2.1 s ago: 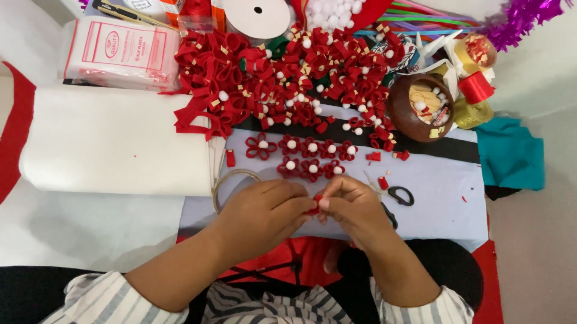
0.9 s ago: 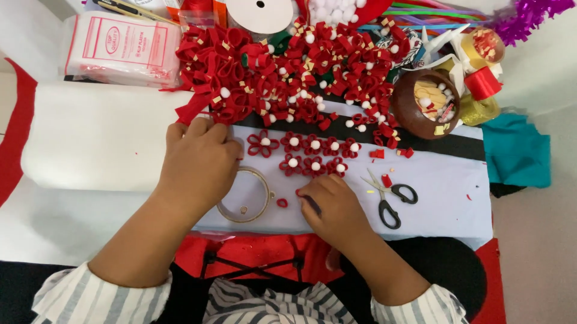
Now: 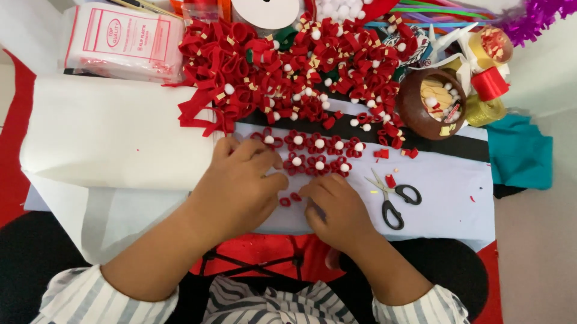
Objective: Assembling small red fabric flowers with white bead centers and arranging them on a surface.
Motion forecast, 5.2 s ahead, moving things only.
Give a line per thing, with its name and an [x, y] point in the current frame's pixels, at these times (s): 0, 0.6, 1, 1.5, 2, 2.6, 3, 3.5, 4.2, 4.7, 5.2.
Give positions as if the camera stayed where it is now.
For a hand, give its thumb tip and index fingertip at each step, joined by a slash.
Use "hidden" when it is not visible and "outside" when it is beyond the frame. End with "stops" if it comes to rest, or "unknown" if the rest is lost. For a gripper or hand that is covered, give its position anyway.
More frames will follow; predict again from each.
left hand: [273, 183]/[281, 184] [277, 191]/[279, 190] [279, 195]/[276, 192] [279, 195]/[286, 191] [281, 199]/[285, 192] [281, 202]/[286, 191] [283, 201]/[281, 191] [284, 196]/[280, 189] [289, 213]/[289, 181] [300, 201]/[306, 178] [290, 182]/[296, 176]
right hand: [307, 199]/[299, 193] [302, 201]/[298, 197] [299, 202]/[295, 199] [298, 203]/[296, 200] [301, 202]/[298, 199] [299, 198]/[295, 191] [307, 200]/[295, 196] [301, 200]/[294, 198] [350, 179]/[348, 172] [408, 160]/[404, 151] [396, 161]/[399, 159]

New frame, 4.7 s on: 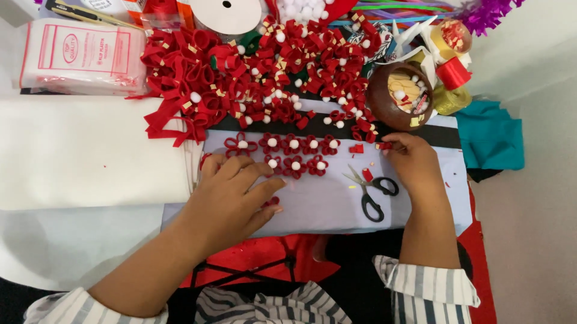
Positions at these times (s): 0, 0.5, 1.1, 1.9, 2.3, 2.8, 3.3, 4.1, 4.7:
red fabric petal loop: [360, 148] [360, 148] [367, 154] [287, 213] [283, 210] stops
left hand: [280, 203]/[284, 180] [268, 185]/[273, 179] [259, 181]/[268, 183] [258, 191]/[265, 182] [258, 188]/[266, 180] [259, 190]/[267, 183] [272, 208]/[271, 201] [272, 208]/[273, 199] [271, 202]/[273, 204]
right hand: [387, 153]/[383, 144] [375, 154]/[378, 152] [373, 154]/[372, 154] [291, 212]/[294, 209] [286, 212]/[288, 207] [296, 206]/[297, 203] [296, 219]/[288, 209] [289, 217]/[286, 199] [290, 209]/[289, 204]

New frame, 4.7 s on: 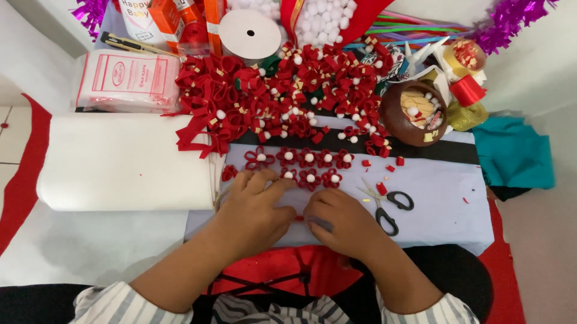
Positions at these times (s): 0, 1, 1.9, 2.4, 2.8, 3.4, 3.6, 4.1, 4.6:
red fabric petal loop: [299, 218] [307, 214] [305, 215] [306, 211] [305, 212] [304, 212] [304, 214] [301, 214] [289, 225]
left hand: [288, 212]/[289, 213] [299, 212]/[301, 212] [296, 210]/[300, 212] [295, 212]/[297, 206] [297, 218]/[297, 208] [294, 214]/[293, 208] [295, 215]/[296, 210] [293, 210]/[295, 202] [277, 195]/[280, 189]
right hand: [306, 219]/[305, 215] [311, 216]/[307, 218] [305, 217]/[312, 209] [309, 220]/[312, 211] [309, 219]/[311, 210] [313, 221]/[313, 213] [314, 223]/[311, 217] [310, 222]/[309, 216] [300, 231]/[295, 228]

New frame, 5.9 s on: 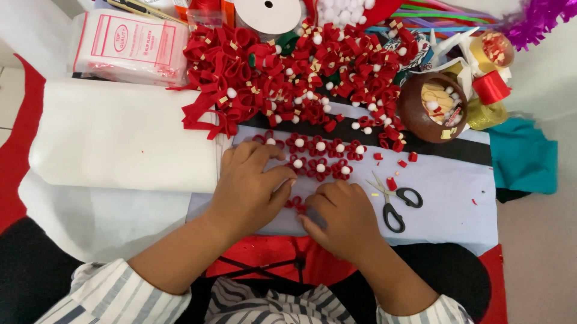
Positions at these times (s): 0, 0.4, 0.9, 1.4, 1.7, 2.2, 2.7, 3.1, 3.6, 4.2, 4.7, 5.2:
red fabric petal loop: [378, 157] [378, 157] [378, 157] [390, 161] [355, 180] [314, 205] [314, 202] [316, 198] [306, 192] [295, 195] [298, 199] [299, 198]
left hand: [291, 180]/[291, 177] [292, 179]/[292, 177] [292, 180]/[293, 179] [295, 181]/[296, 181] [304, 211]/[313, 198] [306, 216]/[312, 200] [304, 210]/[308, 198] [306, 207]/[308, 196] [297, 201]/[299, 193] [286, 203]/[290, 195] [290, 206]/[291, 199] [291, 206]/[292, 199]
right hand: [299, 214]/[309, 204] [302, 213]/[309, 204] [394, 164]/[390, 155] [388, 165]/[392, 164] [353, 189]/[358, 184] [319, 215]/[319, 206] [316, 211]/[320, 202] [419, 127]/[419, 120] [412, 126]/[413, 121] [435, 151]/[429, 142] [409, 147]/[405, 140] [425, 153]/[425, 147]

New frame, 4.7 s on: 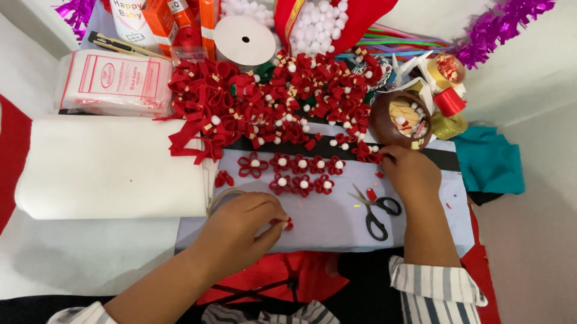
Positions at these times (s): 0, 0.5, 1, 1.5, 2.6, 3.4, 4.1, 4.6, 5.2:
red fabric petal loop: [288, 220] [289, 219] [289, 221] [288, 221] [287, 220] [282, 241] [279, 233] stops
left hand: [281, 226]/[282, 220] [282, 226]/[283, 219] [282, 227]/[284, 221] [281, 228]/[282, 221] [279, 225]/[281, 220] [276, 247]/[278, 242] [273, 239]/[272, 236] stops
right hand: [387, 162]/[383, 156] [402, 167]/[402, 161] [382, 162]/[382, 170] [381, 173]/[376, 164] [398, 169]/[390, 160] [326, 233]/[321, 220] [316, 239]/[319, 222] [321, 240]/[323, 230] [320, 237]/[319, 227]

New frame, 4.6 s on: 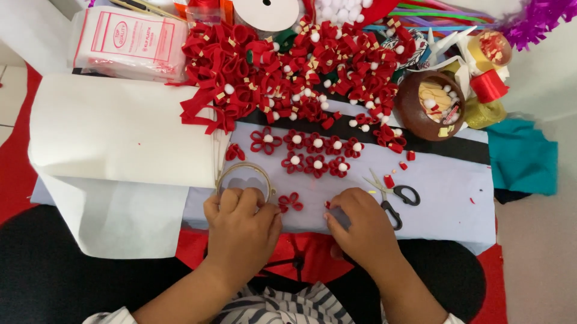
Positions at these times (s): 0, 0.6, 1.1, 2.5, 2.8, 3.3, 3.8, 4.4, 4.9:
red fabric petal loop: [283, 209] [283, 208] [283, 207] [280, 208] hidden hidden hidden [269, 207] hidden
red fabric petal loop: hidden hidden hidden hidden hidden hidden hidden [343, 54] [341, 198]
left hand: [278, 213]/[274, 209] [278, 211]/[274, 209] [279, 212]/[275, 209] [278, 220]/[277, 208] [278, 221]/[279, 209] [279, 229]/[285, 217] [275, 230]/[279, 218] [276, 232]/[281, 217] [280, 239]/[284, 227]
right hand: [328, 220]/[331, 210] [327, 217]/[328, 207] [330, 215]/[327, 207] [361, 85]/[366, 87] [384, 84]/[386, 85] [364, 103]/[369, 93] [382, 100]/[388, 78] [342, 59]/[344, 51] [338, 206]/[344, 199]

